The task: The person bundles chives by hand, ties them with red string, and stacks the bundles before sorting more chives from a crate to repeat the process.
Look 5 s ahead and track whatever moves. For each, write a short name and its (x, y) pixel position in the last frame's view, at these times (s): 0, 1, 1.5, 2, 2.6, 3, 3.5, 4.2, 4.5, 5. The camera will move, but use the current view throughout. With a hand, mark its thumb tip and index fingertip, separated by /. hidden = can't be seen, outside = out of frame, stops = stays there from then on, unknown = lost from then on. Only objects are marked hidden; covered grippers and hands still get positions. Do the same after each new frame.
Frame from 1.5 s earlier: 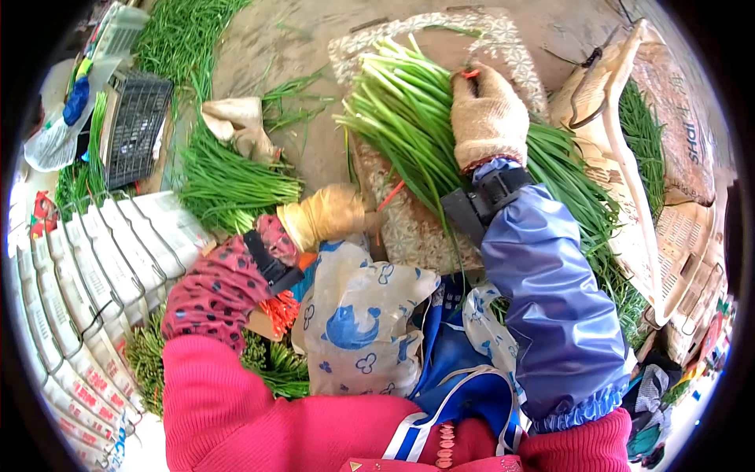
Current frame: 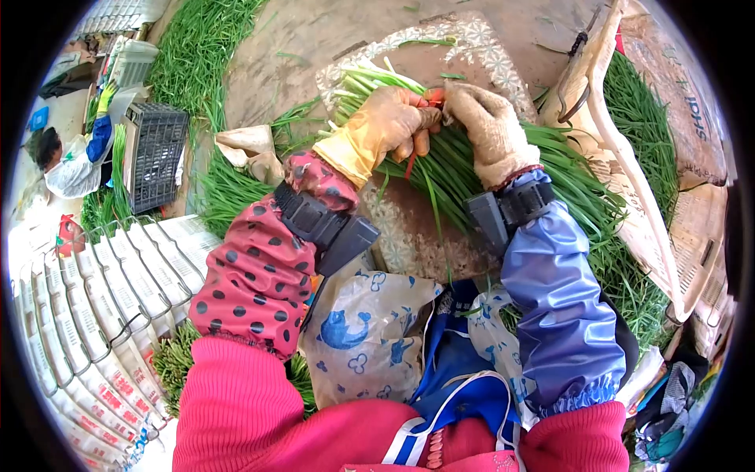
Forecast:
large bundle of green chives: (454, 142) (470, 138) (465, 146) (447, 154) (418, 82) (400, 59) (423, 59) (411, 79) (438, 63) (445, 86)
red tying string: (425, 112) (437, 80) (412, 106) (380, 142) (363, 65) (358, 80) (366, 102) (357, 123) (373, 132) (396, 145)
left hand: (440, 113)/(438, 128) (428, 94)/(430, 87) (424, 109)/(423, 95) (368, 89)/(378, 91) (379, 82)/(387, 74) (338, 47)/(328, 43) (349, 70)/(340, 58) (371, 131)/(343, 84) (376, 123)/(352, 81) (381, 179)/(360, 85)
right hand: (446, 106)/(440, 90) (449, 59)/(448, 50) (528, 206)/(528, 111) (616, 161)/(587, 96) (421, 5)/outside (564, 19)/outside (332, 58)/(343, 55) (377, 170)/(380, 161) (304, 110)/(313, 92) (413, 211)/(413, 198)

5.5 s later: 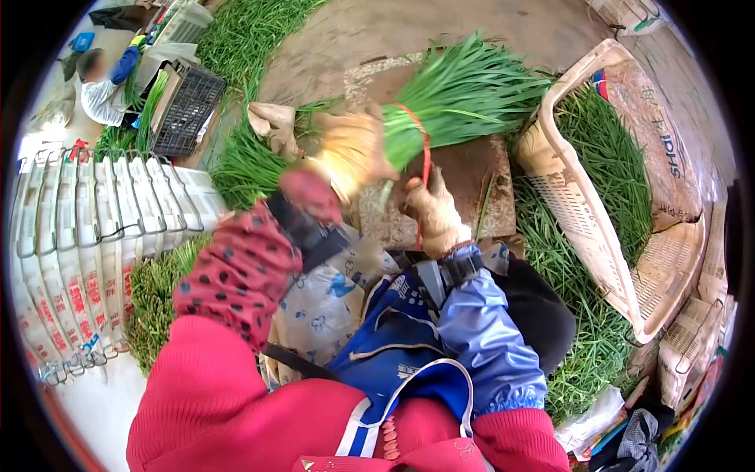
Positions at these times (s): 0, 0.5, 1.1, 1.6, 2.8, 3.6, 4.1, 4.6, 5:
large bundle of green chives: (442, 109) (436, 180) (149, 356) (111, 439) (150, 470) hidden hidden hidden hidden
red tying string: (425, 147) (453, 191) (185, 387) hidden (146, 468) hidden hidden hidden hidden
left hand: (386, 166)/(369, 113) (391, 207)/(369, 191) (143, 381)/(129, 312) (112, 471)/(88, 441) outside/(140, 464) (179, 424)/(179, 430) (174, 227)/(165, 204) (564, 184)/(598, 158) (557, 162)/(570, 162)
right hand: (410, 181)/(418, 166) (482, 214)/(444, 213) (269, 410)/(264, 305) (324, 301)/(315, 274) (388, 262)/(393, 238) (431, 286)/(438, 254) (579, 342)/(592, 313) (629, 309)/(638, 292) (631, 293)/(630, 289)

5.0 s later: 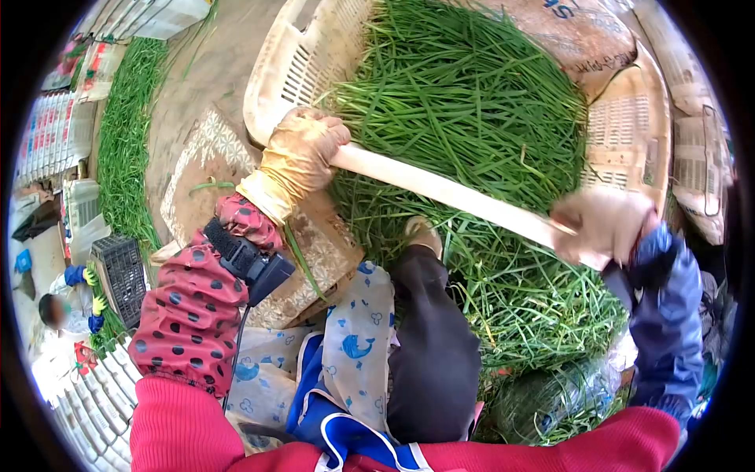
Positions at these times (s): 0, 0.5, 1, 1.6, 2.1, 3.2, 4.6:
cream plastic crate with sack lining: (466, 100) (387, 94) (396, 93) (391, 89) (492, 138) stops
left hand: (329, 159)/(343, 143) (325, 164)/(339, 142) (331, 165)/(344, 138) (332, 167)/(341, 141) (389, 73)/(372, 60) (372, 112)/(365, 89) (375, 96)/(372, 96)
right hand: (567, 250)/(569, 234) (357, 120)/(348, 81) (359, 106)/(350, 82) (407, 61)/(405, 33) (419, 59)/(407, 27) (414, 72)/(405, 62) (424, 64)/(423, 56)

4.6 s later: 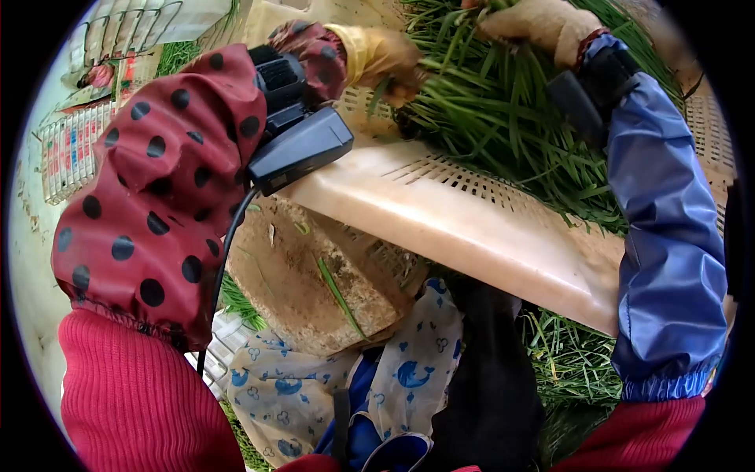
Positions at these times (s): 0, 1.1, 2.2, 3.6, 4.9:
handful of green chives: (495, 65) (608, 98) outside (288, 433) (120, 449)
left hand: (429, 81)/(425, 79) (421, 133)/(437, 116) outside (282, 454)/(309, 441) (151, 465)/(119, 443)
right hand: (492, 32)/(488, 19) (622, 2)/outside outside (176, 338)/(175, 310) (115, 455)/(99, 435)

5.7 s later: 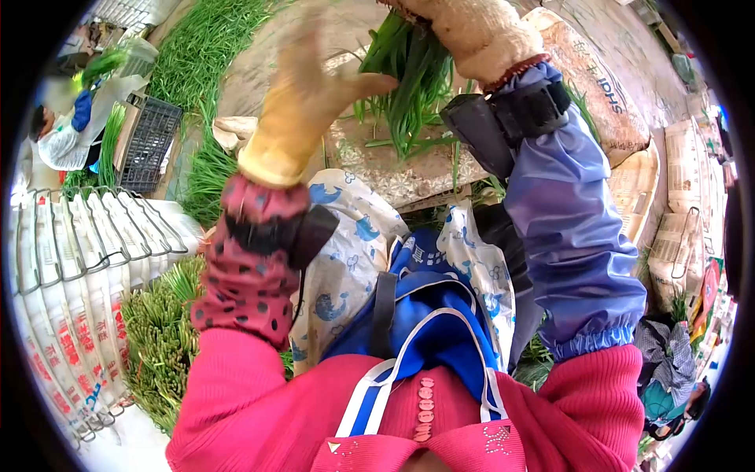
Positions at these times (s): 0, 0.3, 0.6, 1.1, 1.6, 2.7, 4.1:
handful of green chives: (410, 59) (428, 73) (414, 129) (529, 289) (594, 324) (476, 317) (483, 334)
left hand: (411, 92)/(368, 29) (435, 244)/(434, 166) (426, 201)/(519, 205) (577, 252)/(591, 209) (551, 388)/(551, 355) (407, 381)/(412, 372) (433, 388)/(442, 361)
right hand: outside (401, 53)/(404, 46) (446, 138)/(444, 107) (576, 372)/(585, 336) (619, 308)/(610, 275) (605, 346)/(598, 335) (539, 360)/(557, 304)

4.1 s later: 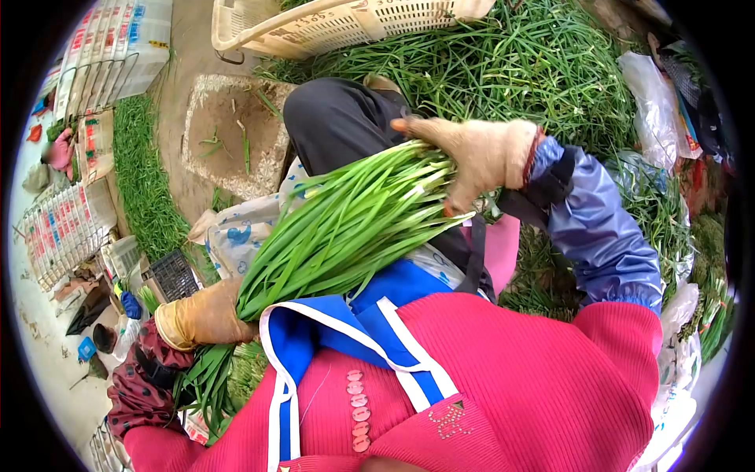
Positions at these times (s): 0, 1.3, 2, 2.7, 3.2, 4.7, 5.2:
handful of green chives: (330, 236) (348, 185) (350, 183) (351, 186) (343, 190) (354, 174) (351, 176)
left hand: (270, 325)/(281, 294) (261, 242)/(280, 196) (269, 249)/(287, 198) (275, 252)/(291, 198) (281, 260)/(291, 201) (272, 232)/(286, 192) (269, 212)/(288, 186)
right hand: (457, 202)/(403, 121) (460, 98)/(446, 96) (528, 108)/(530, 90) (602, 87)/(590, 95) (402, 197)/(386, 191) (439, 84)/(432, 68) (419, 88)/(394, 83)

